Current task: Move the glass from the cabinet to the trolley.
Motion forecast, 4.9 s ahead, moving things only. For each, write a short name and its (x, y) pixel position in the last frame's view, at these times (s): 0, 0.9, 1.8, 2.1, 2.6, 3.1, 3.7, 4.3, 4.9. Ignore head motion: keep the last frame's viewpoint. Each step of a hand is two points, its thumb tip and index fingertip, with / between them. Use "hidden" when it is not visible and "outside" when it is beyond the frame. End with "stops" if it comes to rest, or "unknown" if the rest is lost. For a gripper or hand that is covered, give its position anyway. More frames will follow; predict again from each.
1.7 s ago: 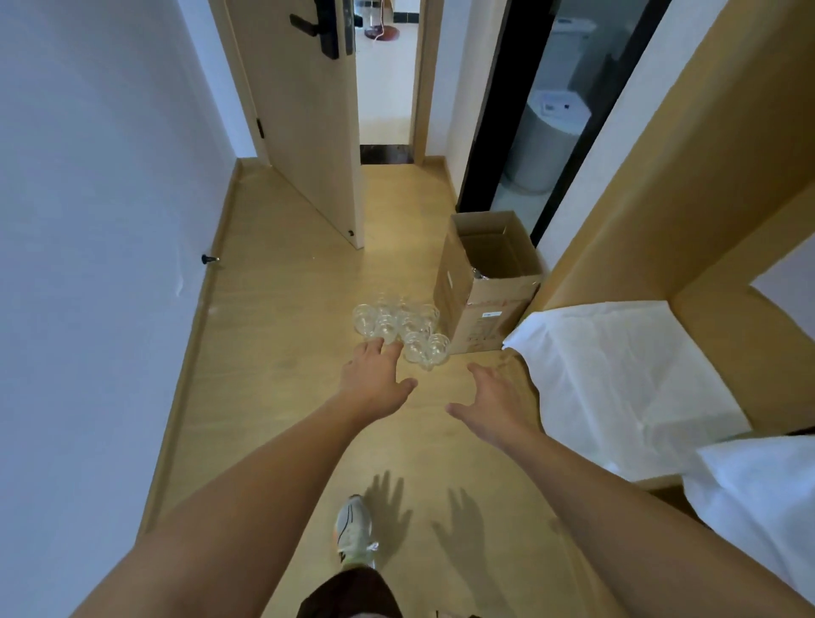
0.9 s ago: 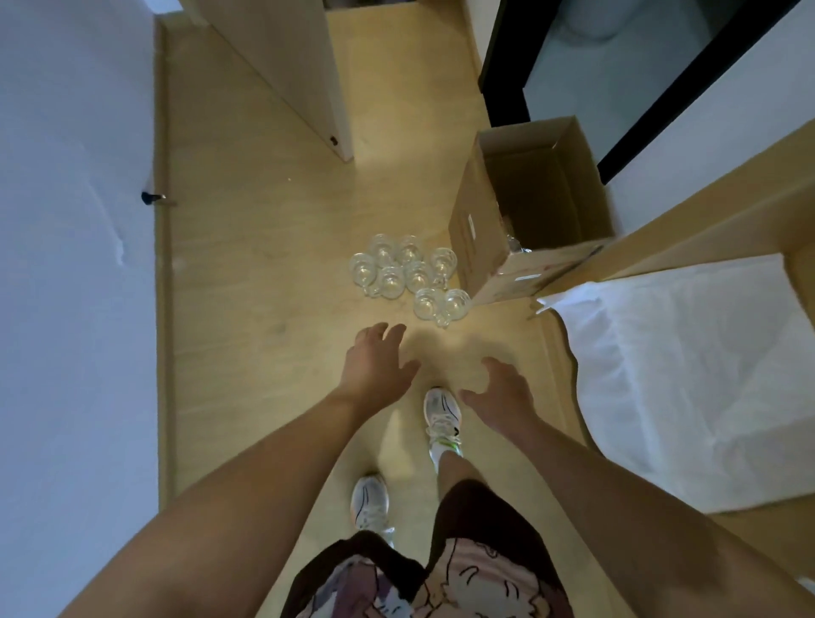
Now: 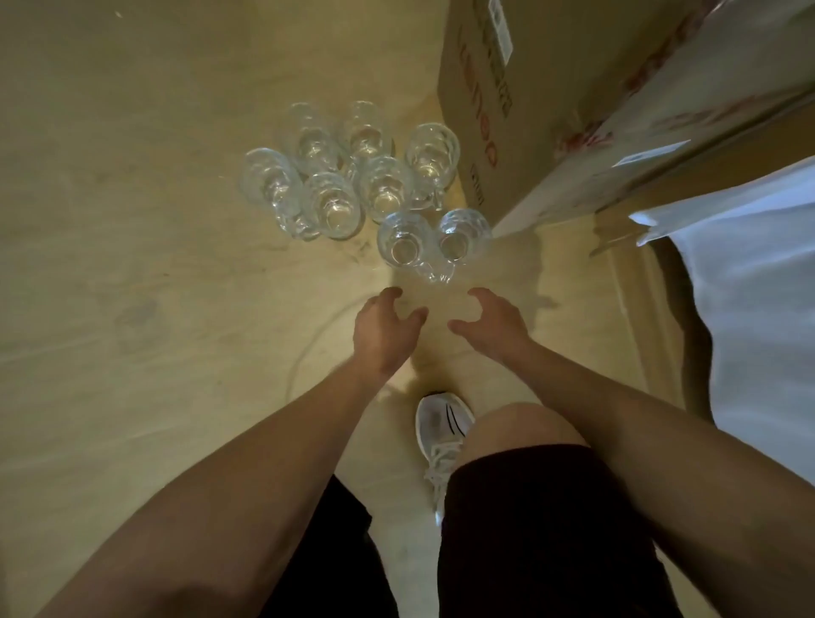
left hand: (424, 307)/(400, 293) (420, 281)/(428, 288) unknown
right hand: (446, 321)/(470, 293) (456, 275)/(451, 281) unknown

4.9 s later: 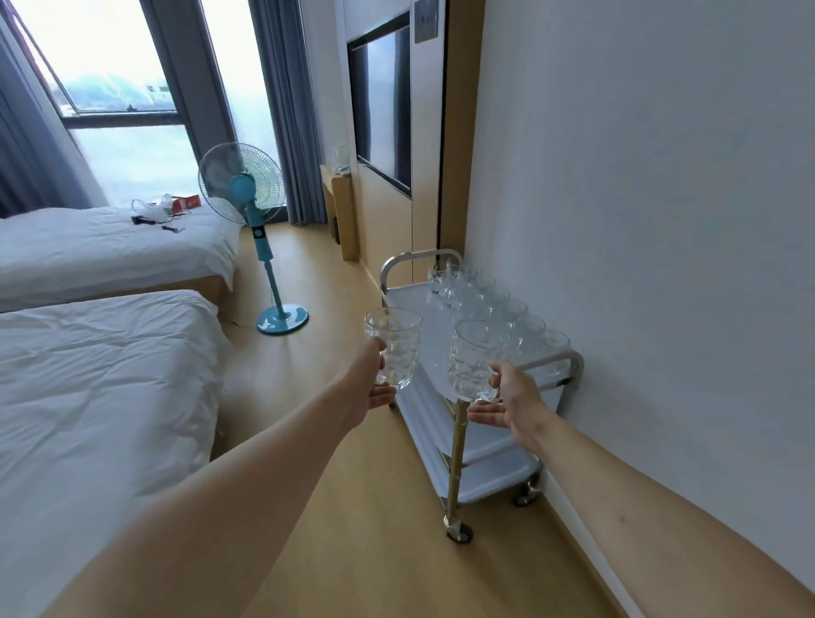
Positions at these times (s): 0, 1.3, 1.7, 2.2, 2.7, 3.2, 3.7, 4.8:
clear glass mug: (393, 347) (402, 304) (431, 310) (454, 319) (453, 330) (455, 329) stops
clear glass mug: (479, 359) (442, 326) (464, 336) (476, 347) (474, 353) (473, 350) (500, 340) (505, 341)
left hand: (382, 346)/(386, 363) (401, 306)/(397, 317) (429, 312)/(425, 322) (442, 330)/(435, 332) (436, 340)/(434, 345) (445, 344)/(466, 323) (450, 345)/(469, 327) (452, 346)/(468, 324)
right hand: (491, 366)/(484, 380) (445, 332)/(436, 338) (464, 339)/(456, 345) (465, 357)/(454, 358) (456, 358)/(454, 364) (453, 342)/(488, 357) (481, 338)/(516, 343) (478, 332)/(493, 339)

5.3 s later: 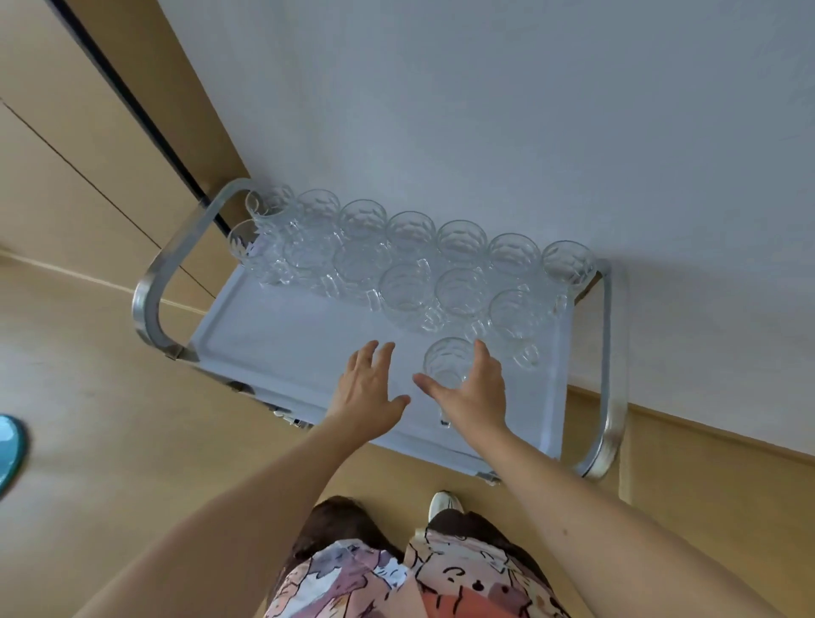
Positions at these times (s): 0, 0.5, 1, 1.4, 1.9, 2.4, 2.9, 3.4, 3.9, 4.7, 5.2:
clear glass mug: (450, 366) (373, 344) (258, 304) (236, 289) (228, 282) (225, 290) (225, 290) hidden hidden hidden hidden
left hand: (407, 392)/(385, 339) (318, 370)/(302, 326) (223, 362)/(214, 325) (220, 360)/(216, 326) (222, 366)/(221, 333) (252, 382)/(257, 343) (388, 450)/(401, 391) outside outside outside unknown
right hand: (415, 375)/(477, 339) (355, 376)/(401, 317) (249, 336)/(284, 276) (238, 324)/(259, 265) (224, 315)/(252, 264) (279, 342)/(318, 294) (423, 473)/(482, 429) outside outside outside unknown

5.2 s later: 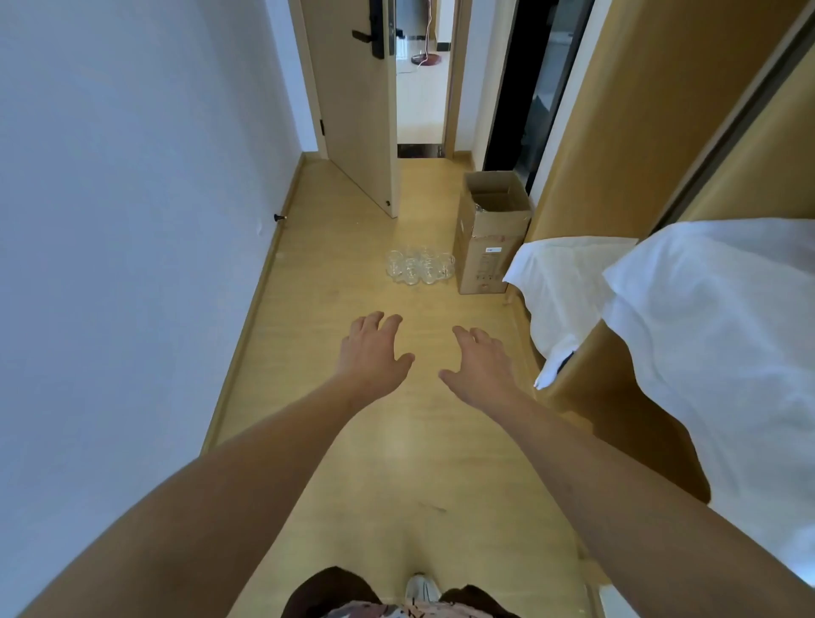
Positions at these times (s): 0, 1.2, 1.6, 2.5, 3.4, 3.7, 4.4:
left hand: (410, 352)/(395, 315) (391, 196)/(384, 183) (393, 177)/(384, 168) (378, 189)/(371, 192) (392, 264)/(385, 267) (396, 265)/(393, 270) (393, 267)/(395, 270)
right hand: (439, 369)/(458, 324) (414, 212)/(428, 199) (415, 189)/(426, 181) (394, 201)/(405, 204) (394, 269)/(402, 274) stops

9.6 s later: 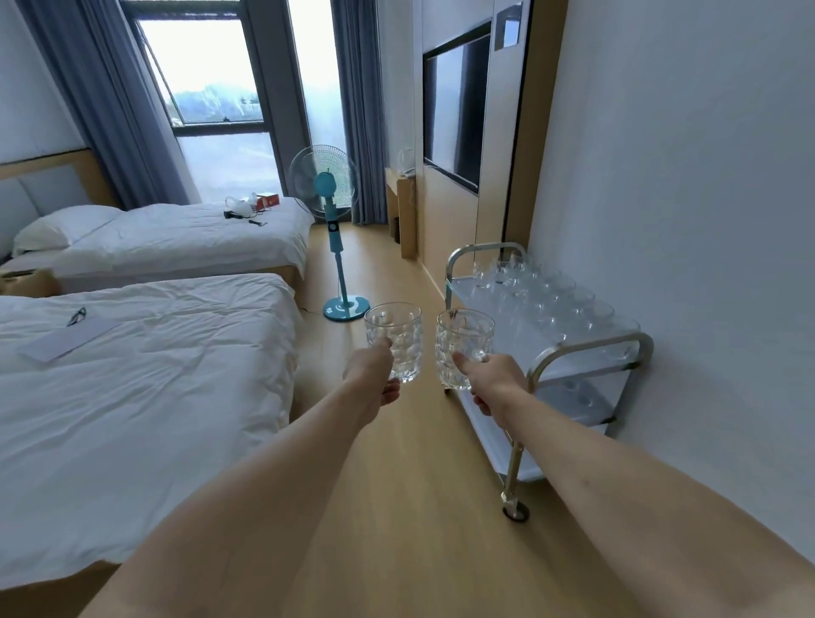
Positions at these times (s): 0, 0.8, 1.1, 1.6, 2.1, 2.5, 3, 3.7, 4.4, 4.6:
clear glass mug: (395, 340) (391, 279) (409, 272) (439, 267) (455, 265) (466, 265) (484, 273) (494, 282) stops
clear glass mug: (465, 348) (431, 288) (447, 279) (469, 271) (477, 275) (481, 278) (498, 286) (506, 295) stops
left hand: (386, 338)/(392, 357) (386, 278)/(389, 292) (404, 270)/(405, 284) (434, 265)/(433, 276) (450, 266)/(449, 273) (461, 269)/(456, 274) (477, 279)/(472, 281) (484, 290)/(483, 295) (480, 277)/(506, 269) (483, 280)/(509, 275)
right hand: (452, 350)/(469, 375) (425, 288)/(430, 306) (440, 280)/(443, 295) (463, 274)/(467, 284) (471, 279)/(472, 287) (475, 283)/(472, 288) (487, 293)/(485, 297) (492, 301)/(490, 307) (487, 291)/(509, 299) (489, 291)/(513, 299)

